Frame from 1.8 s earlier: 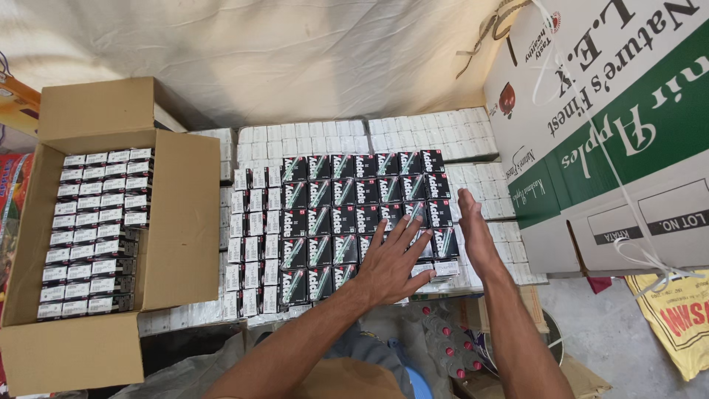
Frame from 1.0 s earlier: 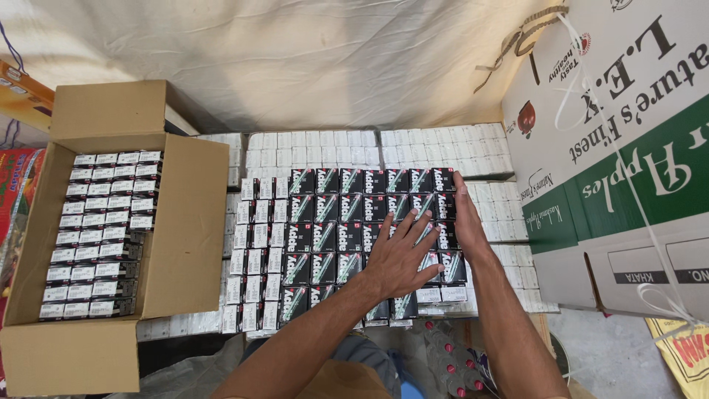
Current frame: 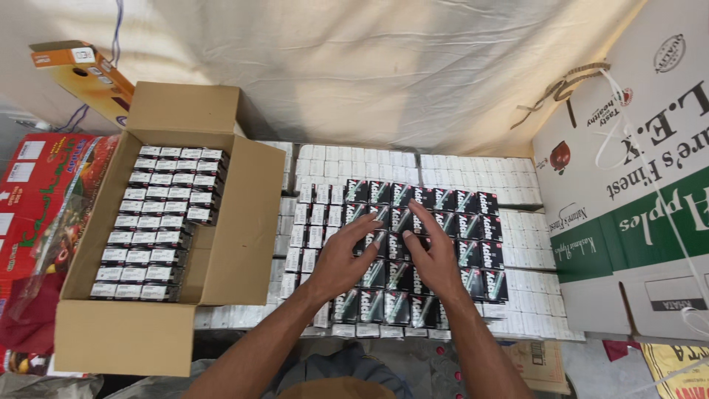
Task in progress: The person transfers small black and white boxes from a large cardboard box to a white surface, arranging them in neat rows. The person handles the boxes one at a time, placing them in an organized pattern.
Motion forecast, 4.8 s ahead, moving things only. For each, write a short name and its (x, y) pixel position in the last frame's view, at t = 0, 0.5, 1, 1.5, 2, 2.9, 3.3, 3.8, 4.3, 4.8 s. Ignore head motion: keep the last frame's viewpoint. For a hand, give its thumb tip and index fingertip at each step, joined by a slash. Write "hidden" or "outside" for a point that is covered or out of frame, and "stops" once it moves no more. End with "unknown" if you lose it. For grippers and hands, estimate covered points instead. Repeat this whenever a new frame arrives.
small black and white box: (199, 215) (199, 215) (199, 214) (207, 217) (213, 201) (316, 196) (321, 190) (317, 191) stops
left hand: (375, 244)/(382, 222) (217, 244)/(226, 222) (162, 216)/(177, 213) (157, 214)/(184, 220) (186, 217)/(176, 190) (286, 205)/(295, 197) (286, 194)/(296, 184) (284, 189)/(298, 184) (276, 191)/(288, 184) (206, 194)/(212, 180)
right hand: (407, 234)/(408, 204) (235, 239)/(239, 214) (184, 223)/(190, 207) (191, 225)/(199, 212) (185, 204)/(211, 201) (294, 211)/(310, 177) (307, 202)/(317, 169) (306, 201)/(313, 168) (299, 198)/(305, 163) (218, 189)/(219, 165)

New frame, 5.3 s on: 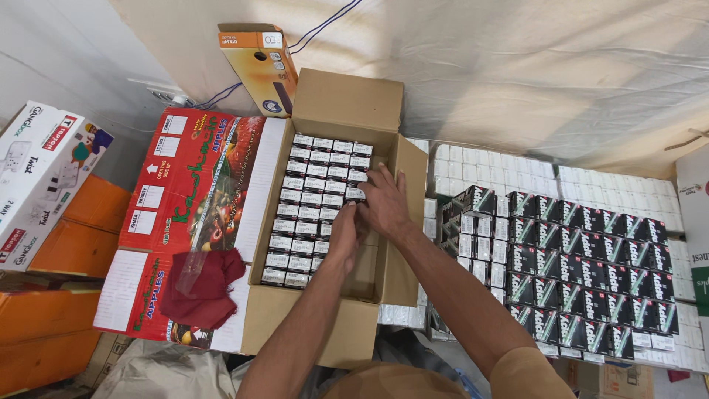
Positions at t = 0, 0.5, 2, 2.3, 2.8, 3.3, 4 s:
small black and white box: (356, 194) (356, 197) (488, 224) (522, 207) (509, 205) (509, 204) hidden
left hand: (356, 197)/(355, 199) (347, 195)/(358, 204) (472, 205)/(475, 223) (481, 210)/(472, 200) (487, 204)/(490, 208) (488, 203)/(492, 216) (434, 198)/(435, 189)
right hand: (361, 206)/(360, 189) (363, 209)/(366, 189) (492, 248)/(511, 210) (523, 220)/(541, 191) (516, 224)/(527, 189) (517, 226)/(526, 189) (467, 202)/(473, 170)

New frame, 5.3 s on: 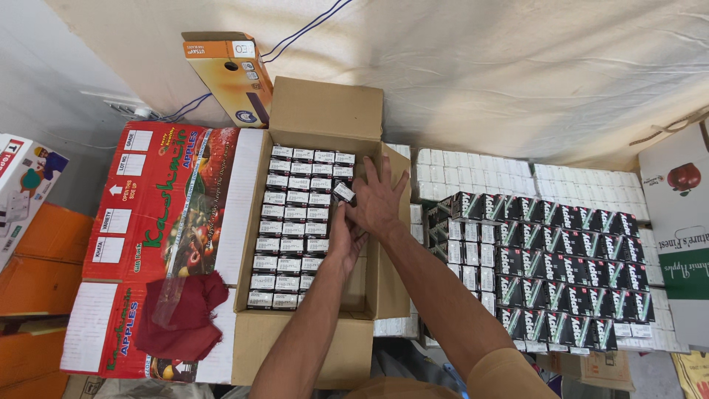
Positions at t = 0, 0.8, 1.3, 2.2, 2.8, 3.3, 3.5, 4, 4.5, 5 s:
small black and white box: (345, 193) (352, 194) (424, 236) (475, 234) stops
small black and white box: (343, 172) (343, 172) (343, 172) (343, 172) (343, 172) (343, 172) (343, 172) (343, 173) (349, 180) (352, 188)
left hand: (343, 195)/(351, 202) (340, 189)/(352, 201) (419, 220)/(424, 239) (470, 239)/(472, 236) (466, 237)/(468, 232) (399, 219)/(393, 200) (371, 212)/(365, 198) (343, 190)/(345, 189) (344, 185)/(343, 186) (348, 186)/(346, 186)
right hand: (346, 202)/(358, 194) (347, 220)/(364, 175) (415, 260)/(438, 219) (470, 251)/(500, 222) (470, 253)/(501, 227) (415, 221)/(419, 209) (376, 208)/(377, 191) (357, 191)/(345, 169) (362, 193)/(350, 176) (358, 200)/(353, 179)

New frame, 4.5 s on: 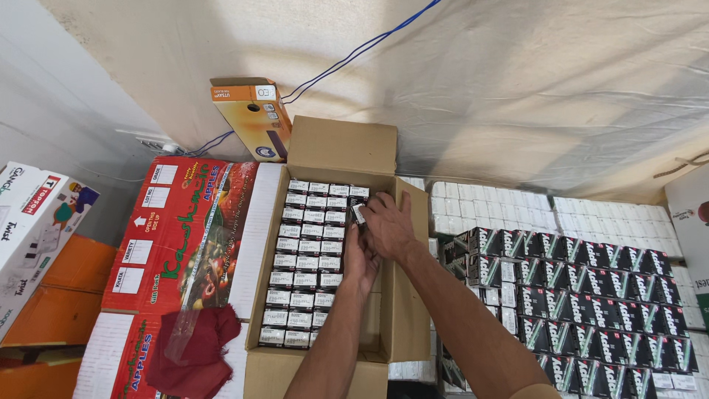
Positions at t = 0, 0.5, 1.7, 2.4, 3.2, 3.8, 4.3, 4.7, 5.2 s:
small black and white box: (360, 214) (363, 222) (373, 227) (517, 278) (511, 273) stops
left hand: (355, 220)/(354, 220) (359, 222)/(358, 221) (353, 231)/(368, 248) (474, 287)/(468, 261) (499, 292)/(486, 265) (495, 292)/(485, 266) (419, 265)/(412, 242) (366, 218)/(364, 214) (350, 188)/(367, 200)
right hand: (373, 228)/(361, 210) (369, 235)/(364, 214) (364, 253)/(378, 209) (521, 305)/(539, 266) (525, 297)/(535, 265) (537, 298)/(539, 278) (431, 265)/(430, 250) (373, 224)/(367, 208) (368, 213)/(367, 193)

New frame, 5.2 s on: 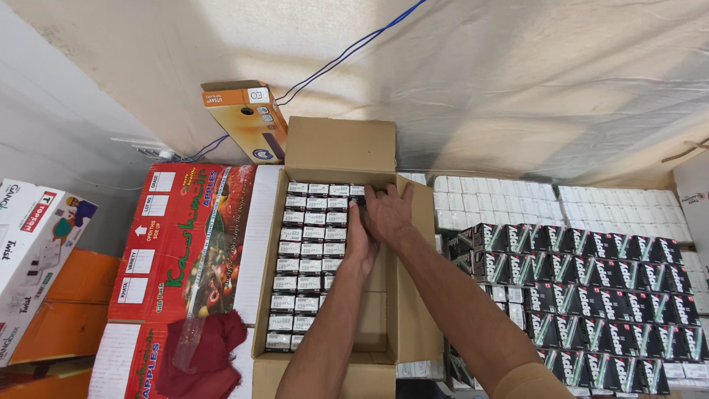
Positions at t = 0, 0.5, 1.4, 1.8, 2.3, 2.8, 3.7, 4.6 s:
small black and white box: (358, 193) (364, 197) (367, 217) (375, 208) (422, 254) (486, 315) (501, 305) (498, 303)
left hand: (352, 192)/(370, 201) (354, 197)/(368, 204) (358, 205)/(373, 209) (382, 215)/(365, 208) (413, 248)/(416, 260) (487, 292)/(493, 312) (492, 317)/(482, 297) (449, 301)/(451, 288)
right hand: (371, 214)/(369, 193) (367, 213)/(369, 196) (377, 218)/(371, 207) (376, 222)/(374, 198) (433, 291)/(440, 244) (498, 344)/(504, 312) (515, 335)/(522, 299) (496, 312)/(490, 291)

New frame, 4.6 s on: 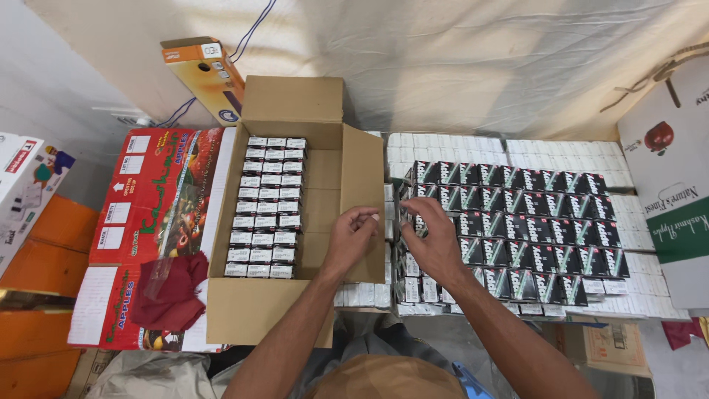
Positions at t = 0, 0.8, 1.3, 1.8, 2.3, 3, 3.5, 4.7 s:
small black and white box: (289, 222) (289, 222) (288, 224) (287, 219) (308, 210) (431, 226) (454, 227) (449, 228)
left hand: (376, 219)/(379, 211) (273, 244)/(270, 231) (283, 250)/(276, 231) (290, 236)/(279, 208) (292, 215)/(303, 202) (395, 230)/(399, 212) (421, 245)/(424, 219) (401, 245)/(392, 219)
right hand: (408, 219)/(401, 200) (297, 231)/(289, 222) (297, 234)/(291, 222) (292, 219)/(293, 203) (300, 229)/(313, 185) (433, 247)/(445, 209) (461, 248)/(467, 214) (440, 229)/(441, 208)

